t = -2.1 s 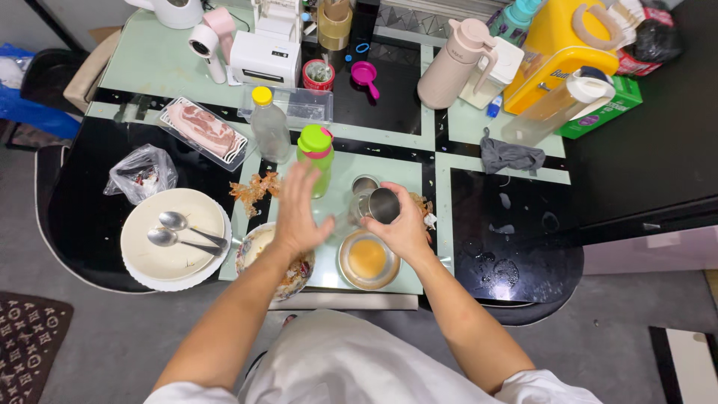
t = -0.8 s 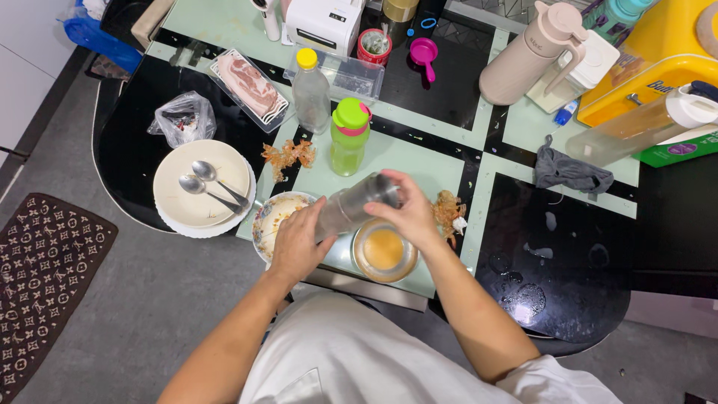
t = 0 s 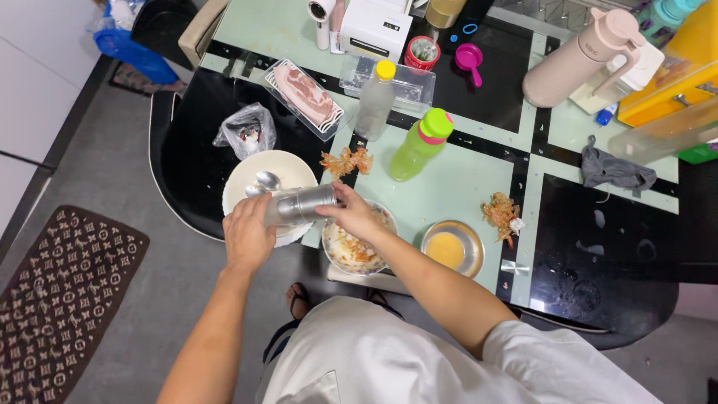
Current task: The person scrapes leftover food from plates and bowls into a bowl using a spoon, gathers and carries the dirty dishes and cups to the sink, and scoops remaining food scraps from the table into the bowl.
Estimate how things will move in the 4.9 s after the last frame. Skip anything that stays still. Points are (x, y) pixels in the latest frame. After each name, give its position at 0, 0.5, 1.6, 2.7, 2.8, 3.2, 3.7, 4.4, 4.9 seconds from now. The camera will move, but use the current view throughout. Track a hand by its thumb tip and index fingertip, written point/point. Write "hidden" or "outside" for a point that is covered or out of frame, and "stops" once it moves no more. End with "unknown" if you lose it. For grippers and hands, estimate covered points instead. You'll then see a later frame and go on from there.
steel cup: (315, 200) (283, 181) (283, 181) (283, 181) (283, 181) (283, 181) (275, 175) (250, 146) (227, 138)
steel cup: (294, 205) (264, 192) (264, 192) (264, 192) (264, 192) (263, 189) (262, 186) (234, 165) (225, 161)
clear plastic cup: (275, 210) (249, 192) (239, 214) (239, 214) (239, 214) (232, 218) (244, 194) (197, 189) (211, 188)
steel bowl with orange sauce: (451, 250) (451, 250) (451, 250) (445, 249) (444, 250) (441, 247) (352, 223) (307, 215) (297, 194)
steel spoon: (276, 184) (276, 184) (293, 202) (469, 264) (471, 263) (481, 250) (390, 210) (337, 197) (320, 166)
left hand: (273, 227)/(268, 193) (266, 210)/(244, 177) (313, 267)/(310, 261) (347, 265)/(343, 251) (344, 253)/(341, 242) (286, 215)/(269, 175) (261, 211)/(258, 173) (254, 188)/(245, 150) (249, 174)/(231, 156)
right hand: (318, 209)/(333, 183) (328, 176)/(340, 162) (301, 217)/(307, 211) (451, 270)/(457, 289) (456, 267)/(465, 285) (456, 272)/(462, 282) (375, 243)/(385, 255) (325, 233)/(332, 241) (318, 200)/(326, 207)

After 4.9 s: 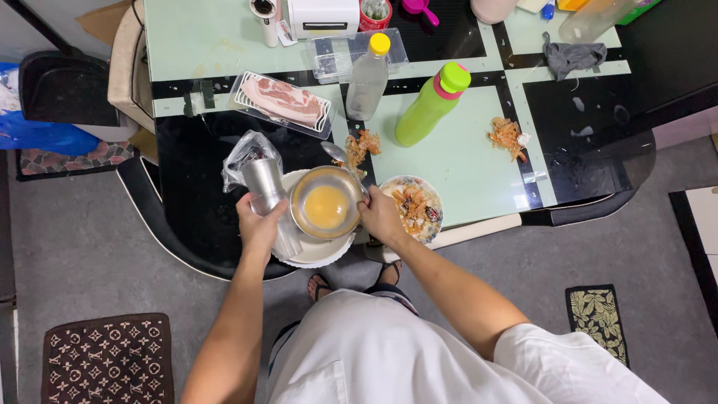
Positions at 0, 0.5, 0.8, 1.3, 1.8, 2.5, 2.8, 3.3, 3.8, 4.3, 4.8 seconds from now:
steel cup: (261, 178) (241, 186) (252, 229) (289, 254) (327, 264) (276, 351) (228, 398) outside outside outside outside
steel cup: (269, 202) (259, 210) (270, 251) (308, 270) (344, 279) (300, 356) (256, 399) outside outside outside outside
clear plastic cup: (283, 235) (282, 240) (293, 280) (344, 293) (379, 303) (336, 374) outside outside outside outside outside
steel bowl with orange sauce: (328, 203) (316, 210) (312, 211) (312, 211) (312, 211) (315, 213) (308, 231) (223, 300) outside outside outside
cream deep plate: (311, 228) (311, 228) (311, 228) (311, 228) (311, 228) (312, 222) (306, 244) (222, 315) outside outside outside
white scalloped plate: (313, 236) (313, 236) (313, 236) (313, 236) (313, 236) (315, 231) (309, 253) (221, 329) outside outside outside
steel spoon: (349, 168) (342, 176) (368, 201) (407, 213) (415, 230) (402, 233) (402, 233) (402, 233) hidden hidden hidden
steel spoon: (324, 239) (324, 239) (324, 239) (324, 239) (323, 245) (322, 253) (318, 271) (239, 342) outside outside outside
left hand: (287, 204)/(254, 194) (279, 222)/(243, 202) (287, 257)/(254, 235) (316, 274)/(286, 254) (345, 280)/(308, 261) (316, 332)/(267, 333) (280, 361)/(234, 361) outside outside outside outside
right hand: (361, 201)/(370, 204) (344, 212)/(358, 201) (375, 229)/(379, 243) (411, 241)/(408, 243) (418, 268)/(424, 240) (346, 242)/(344, 234) (346, 253)/(342, 245) (282, 308)/(278, 299) (136, 383)/(130, 378) outside outside

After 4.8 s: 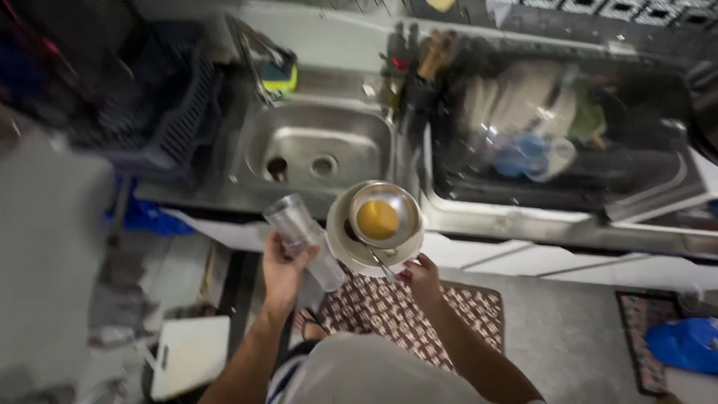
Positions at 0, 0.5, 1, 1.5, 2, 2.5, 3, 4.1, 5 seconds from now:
steel cup: (288, 217) (258, 167) (302, 148) (337, 157) (381, 145) (381, 145) hidden hidden hidden
steel cup: (303, 239) (276, 189) hidden hidden hidden hidden hidden hidden hidden
clear plastic cup: (323, 268) (293, 197) hidden hidden hidden hidden hidden hidden hidden
steel bowl with orange sauce: (384, 214) (359, 179) (365, 181) (383, 190) (410, 160) (410, 160) hidden hidden hidden
cream deep plate: (375, 227) (355, 188) (367, 190) (384, 195) (412, 168) (412, 168) hidden hidden hidden
white scalloped plate: (375, 232) (356, 193) (370, 194) (385, 199) (414, 171) (414, 171) hidden hidden hidden
steel spoon: (372, 252) (357, 213) (373, 214) (383, 220) (410, 186) hidden hidden hidden hidden
left hand: (317, 249)/(291, 226) (293, 194)/(244, 175) (324, 174)/(277, 156) (351, 188)/(310, 166) (414, 221)/(363, 185) (468, 290)/(450, 231) (552, 402)/(552, 334) outside outside
right hand: (408, 262)/(408, 255) (389, 217)/(387, 212) (399, 218)/(398, 215) (411, 230)/(408, 236) (454, 225)/(449, 241) (482, 275)/(486, 266) outside/(596, 396) outside outside

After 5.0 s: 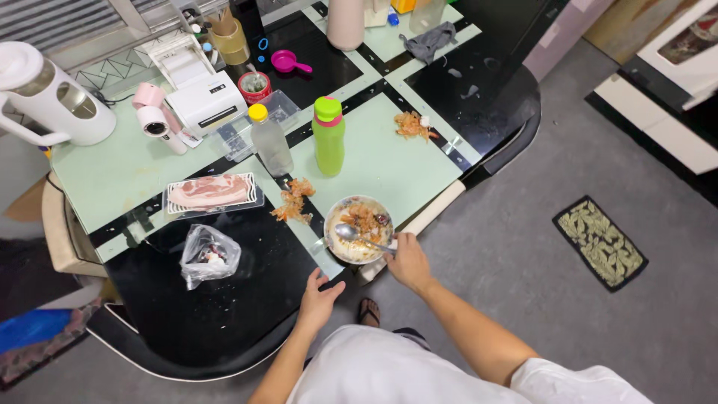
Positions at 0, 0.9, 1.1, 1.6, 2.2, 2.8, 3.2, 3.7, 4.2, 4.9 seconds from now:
floral bowl of leftovers: (358, 229) (359, 228) (371, 225) (361, 235) (351, 305) (353, 288) (347, 289) (344, 287) (349, 282) (334, 295)
steel spoon: (363, 240) (387, 222) (395, 208) (385, 175) (337, 193) (308, 167) (323, 202) (361, 268) (329, 195) (297, 187)
pile of shrimp shells: (293, 201) (293, 201) (293, 201) (293, 201) (293, 201) (289, 194) (299, 214) (336, 285) (342, 282) (332, 294)
left hand: (341, 285)/(316, 270) (356, 255)/(340, 242) (361, 250)/(344, 236) (373, 264)/(349, 262) (372, 330)/(352, 336) (374, 310)/(348, 314) (369, 309)/(345, 316) (367, 305)/(344, 313) (371, 303)/(349, 306) (360, 311)/(340, 320)
right hand: (386, 254)/(396, 236) (415, 243)/(410, 240) (416, 227)/(408, 234) (410, 188)/(404, 194) (362, 193)/(360, 200) (333, 171)/(326, 165) (346, 200)/(335, 198) (387, 251)/(373, 255) (357, 190)/(345, 189) (323, 185)/(314, 182)

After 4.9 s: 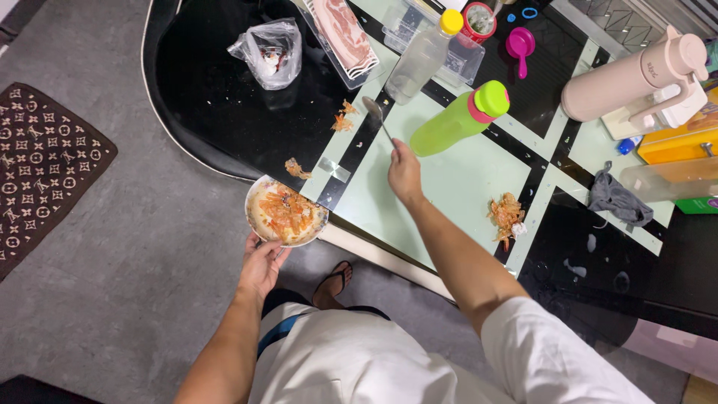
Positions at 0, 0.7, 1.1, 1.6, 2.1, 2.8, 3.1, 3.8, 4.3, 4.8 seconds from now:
floral bowl of leftovers: (286, 210) (286, 207) (284, 209) (278, 208) (275, 206) (242, 197) (207, 182) (174, 163) (181, 163) (198, 186)
steel spoon: (381, 122) (318, 205) (366, 138) (332, 158) (315, 180) (267, 187) (261, 112) (241, 104) (238, 111) (203, 188)
pile of shrimp shells: (287, 208) (286, 206) (284, 208) (278, 207) (275, 205) (241, 198) (207, 181) (174, 162) (180, 162) (196, 183)
left hand: (279, 243)/(263, 226) (278, 239)/(262, 222) (277, 242)/(261, 224) (273, 240)/(256, 222) (269, 240)/(252, 222) (238, 233)/(221, 216) (205, 219)/(187, 204) (169, 200)/(150, 187) (174, 198)/(156, 183) (188, 221)/(173, 204)
right hand: (395, 150)/(394, 140) (348, 224)/(337, 211) (385, 164)/(383, 154) (356, 184)/(352, 174) (344, 199)/(338, 192) (303, 199)/(297, 192) (287, 135)/(286, 126) (262, 128)/(262, 121) (258, 132)/(260, 126) (239, 200)/(230, 191)

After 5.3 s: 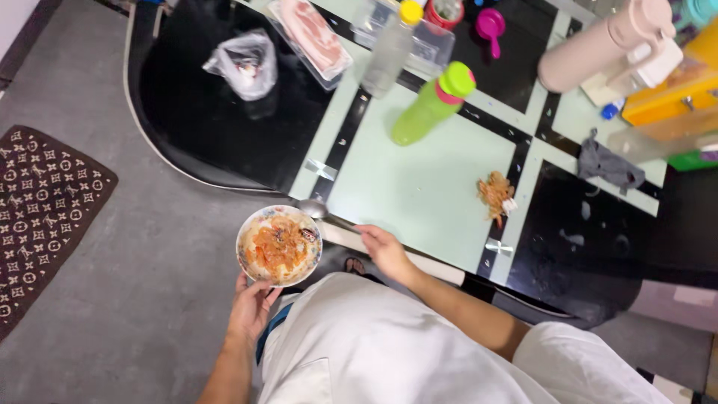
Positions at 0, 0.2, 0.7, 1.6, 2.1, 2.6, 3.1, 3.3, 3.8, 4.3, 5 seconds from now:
floral bowl of leftovers: (278, 246) (310, 260) (365, 257) (367, 254) (400, 279) (443, 290) stops
steel spoon: (331, 218) (394, 218) (434, 201) (383, 267) (494, 223) (530, 183) (498, 221) (492, 230) (517, 227) (491, 250) (486, 291)
pile of shrimp shells: (278, 244) (310, 259) (363, 257) (366, 252) (399, 278) (442, 289) stops
pile of shrimp shells: (495, 194) (495, 194) (495, 194) (495, 194) (495, 194) (495, 194) (480, 219) (472, 230) (473, 237) (464, 244) (440, 280)
crumpled white tissue: (509, 205) (509, 205) (509, 205) (509, 205) (509, 205) (509, 205) (503, 229) (501, 241) (509, 249) stops
left hand: (267, 283)/(254, 264) (300, 296)/(285, 277) (357, 289)/(337, 269) (361, 286)/(339, 267) (391, 310)/(370, 285) (444, 323)/(417, 302) stops
right hand: (362, 234)/(353, 228) (421, 242)/(413, 236) (454, 222)/(450, 215) (417, 281)/(410, 274) (509, 249)/(503, 242) (544, 202)/(541, 194) (520, 239)/(513, 230) (514, 248)/(506, 239) (536, 248)/(530, 238) (509, 264)/(500, 254) (513, 298)/(504, 290)

